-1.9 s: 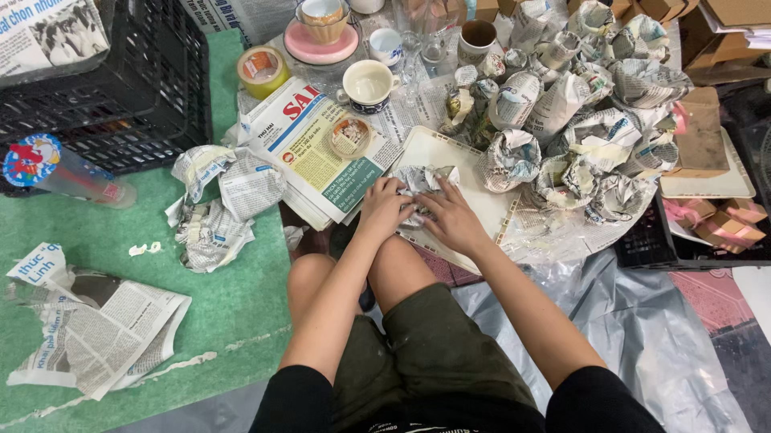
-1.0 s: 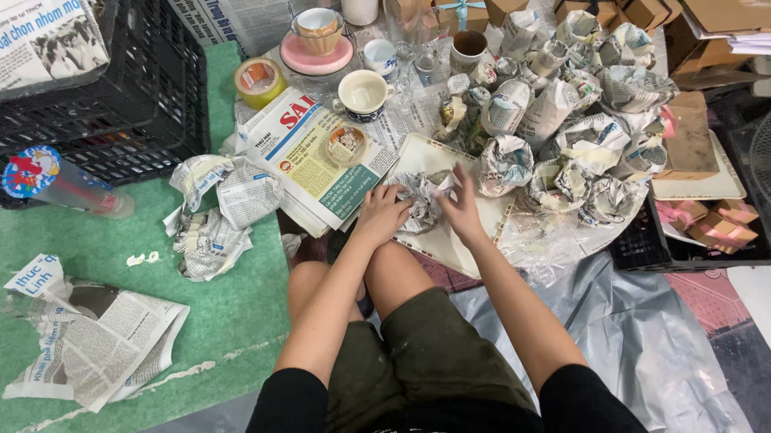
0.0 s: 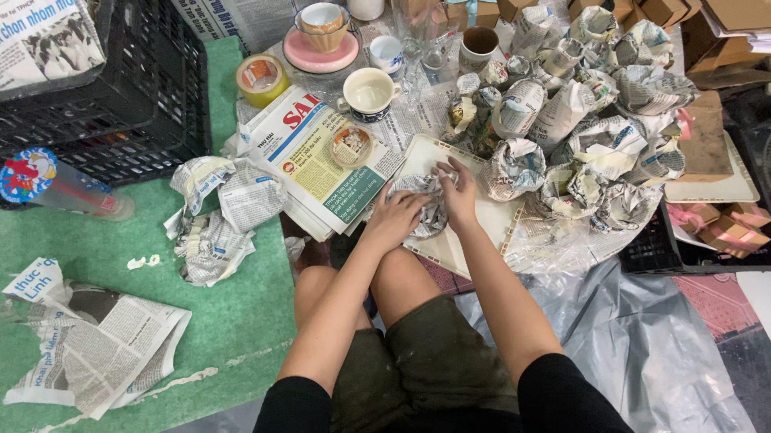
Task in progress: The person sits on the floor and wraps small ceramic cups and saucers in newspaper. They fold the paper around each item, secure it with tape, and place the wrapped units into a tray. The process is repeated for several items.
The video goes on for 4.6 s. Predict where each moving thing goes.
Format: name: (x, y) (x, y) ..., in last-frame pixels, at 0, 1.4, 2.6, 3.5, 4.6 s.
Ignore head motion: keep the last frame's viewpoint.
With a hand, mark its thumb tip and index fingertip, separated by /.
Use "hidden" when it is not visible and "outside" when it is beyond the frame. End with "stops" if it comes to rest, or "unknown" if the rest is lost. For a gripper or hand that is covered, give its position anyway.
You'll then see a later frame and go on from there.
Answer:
left hand: (419, 216)/(429, 196) (421, 219)/(429, 207) (413, 222)/(413, 186) (408, 213)/(408, 213) (424, 214)/(418, 208)
right hand: (442, 172)/(449, 155) (480, 165)/(462, 158) (427, 225)/(431, 218) (426, 218)/(428, 214) (508, 182)/(511, 177)

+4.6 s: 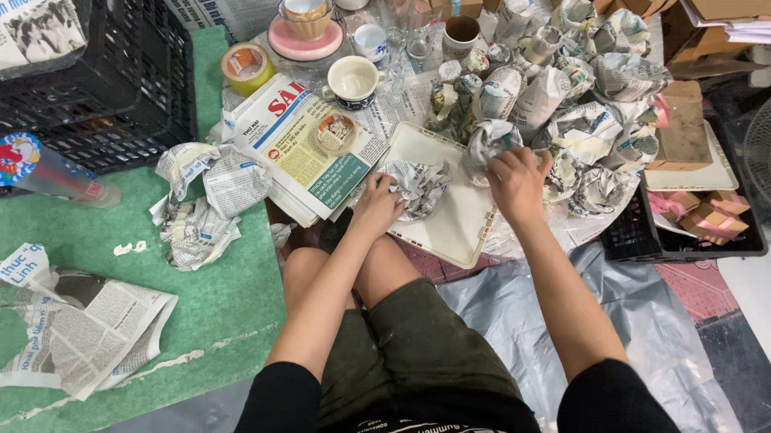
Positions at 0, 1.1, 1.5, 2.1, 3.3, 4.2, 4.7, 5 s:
newspaper-wrapped saucer: (417, 189) (400, 205) (401, 204) (415, 202) (408, 209) hidden hidden hidden
newspaper-wrapped saucer: (493, 147) (406, 189) (406, 189) (418, 188) hidden hidden hidden hidden
newspaper-wrapped saucer: hidden (485, 161) (485, 161) (493, 158) (411, 189) (478, 171) (489, 165) (488, 167)
left hand: (406, 203)/(401, 197) (389, 185)/(384, 178) (395, 176)/(371, 159) (398, 177)/(386, 159) (400, 180)/(405, 161) (458, 170)/(436, 156) (469, 162)/(445, 152) (402, 157)/(390, 135)
right hand: (486, 170)/(489, 164) (416, 212)/(413, 209) (411, 214)/(405, 199) (480, 182)/(484, 174) (406, 203)/(414, 161) (493, 183)/(493, 181) (505, 192)/(491, 186) (444, 207)/(434, 198)

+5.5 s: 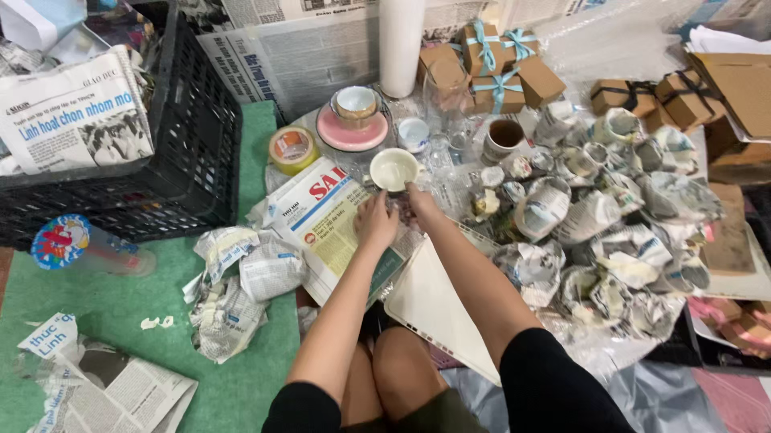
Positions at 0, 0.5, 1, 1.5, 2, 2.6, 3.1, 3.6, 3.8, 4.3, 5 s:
cream cup with blue pattern: (394, 172) (384, 176) (437, 272) (481, 299) (464, 291) (464, 273) stops
torn newspaper sheet with blue headline: (106, 387) (106, 387) (106, 387) (106, 387) (106, 387) (106, 387) (106, 387) (85, 404) (76, 406) (229, 303) (410, 266)
left hand: (397, 207)/(384, 190) (345, 212)/(338, 201) (445, 272)/(414, 244) (462, 302)/(454, 286) (446, 289)/(438, 279) (427, 288)/(418, 269) (241, 320)/(176, 307) (175, 398)/(123, 391) (164, 391)/(146, 391) (289, 339)/(278, 329) (419, 290)/(349, 263)
right hand: (405, 178)/(401, 198) (394, 194)/(394, 207) (464, 286)/(470, 324) (508, 322)/(498, 329) (484, 312)/(498, 307) (468, 311)/(466, 308) (350, 305)/(353, 292) (267, 345)/(266, 331) (239, 361)/(236, 354) (288, 331)/(287, 314) (441, 311)/(434, 295)

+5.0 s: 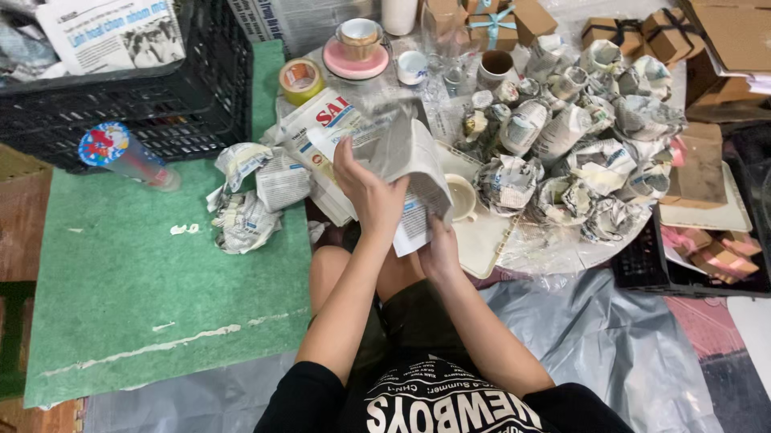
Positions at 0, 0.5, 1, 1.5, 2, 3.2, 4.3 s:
torn newspaper sheet with blue headline: (404, 174) (395, 202) (394, 226) (400, 227) (393, 198) (374, 227) (354, 212)
left hand: (408, 169)/(350, 138) (431, 167)/(445, 148) (404, 180)/(358, 146) (389, 196)/(379, 190) (366, 155)/(363, 118) (425, 194)/(414, 197) (401, 180)/(395, 176)
right hand: (431, 216)/(425, 204) (442, 210)/(437, 205) (465, 211)/(451, 210) (452, 206)/(449, 206) (449, 224)/(448, 218) (439, 243)/(442, 230) (458, 224)/(461, 217)

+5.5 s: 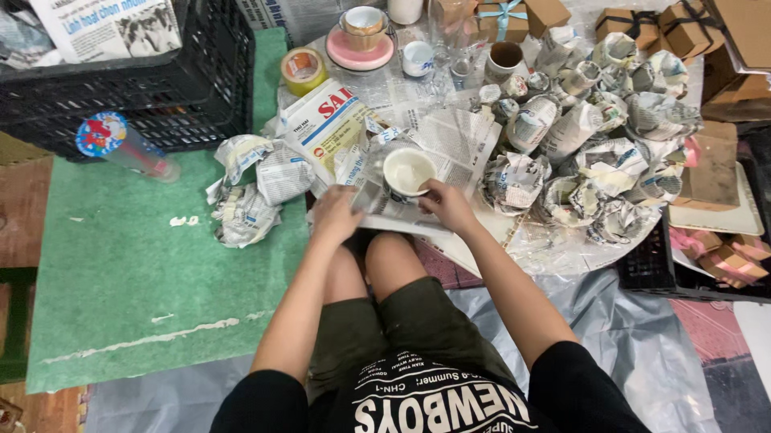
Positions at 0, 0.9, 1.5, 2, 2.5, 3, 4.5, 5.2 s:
cream cup with blue pattern: (408, 174) (415, 196) (425, 197) stops
torn newspaper sheet with blue headline: (416, 168) (416, 180) (430, 180) (431, 169) stops
left hand: (365, 209)/(354, 188) (353, 193)/(340, 180) (414, 191)/(408, 179) (428, 222)/(423, 203) (419, 203)/(413, 188) (406, 197)/(400, 178) (415, 227)/(409, 195) (422, 204)/(417, 205)
right hand: (420, 201)/(422, 194) (436, 223)/(429, 207) (447, 276)/(452, 234) (450, 223)/(450, 215) (432, 203)/(442, 188) (418, 229)/(419, 211) (441, 212)/(440, 202) (429, 233)/(436, 207)

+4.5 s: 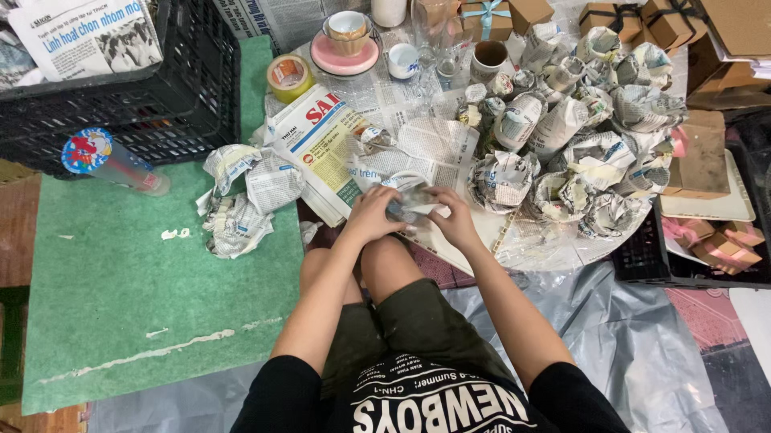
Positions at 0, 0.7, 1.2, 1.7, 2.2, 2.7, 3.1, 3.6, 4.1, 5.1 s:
cream cup with blue pattern: (410, 198) (409, 195) (405, 196) (412, 207) (422, 209) (424, 211) (422, 216) (415, 211) (421, 212) (422, 213)
torn newspaper sheet with blue headline: (414, 171) (417, 169) (411, 173) (417, 175) (423, 177) (426, 175) (427, 172) (425, 176) (429, 180) (429, 181)
left hand: (404, 228)/(397, 197) (410, 205)/(405, 206) (375, 193)/(360, 196) (400, 193)/(397, 182) (424, 213)/(412, 206) (411, 222)/(413, 222) (410, 216)/(416, 212) (417, 205)/(406, 180) (407, 201)/(400, 186) (408, 198)/(407, 177)
right hand: (429, 212)/(428, 202) (418, 234)/(423, 208) (407, 228)/(409, 216) (424, 236)/(423, 226) (428, 235)/(432, 229) (444, 178)/(469, 159) (429, 210)/(429, 207) (418, 224)/(413, 208) (462, 222)/(467, 207) (445, 203)/(459, 179)

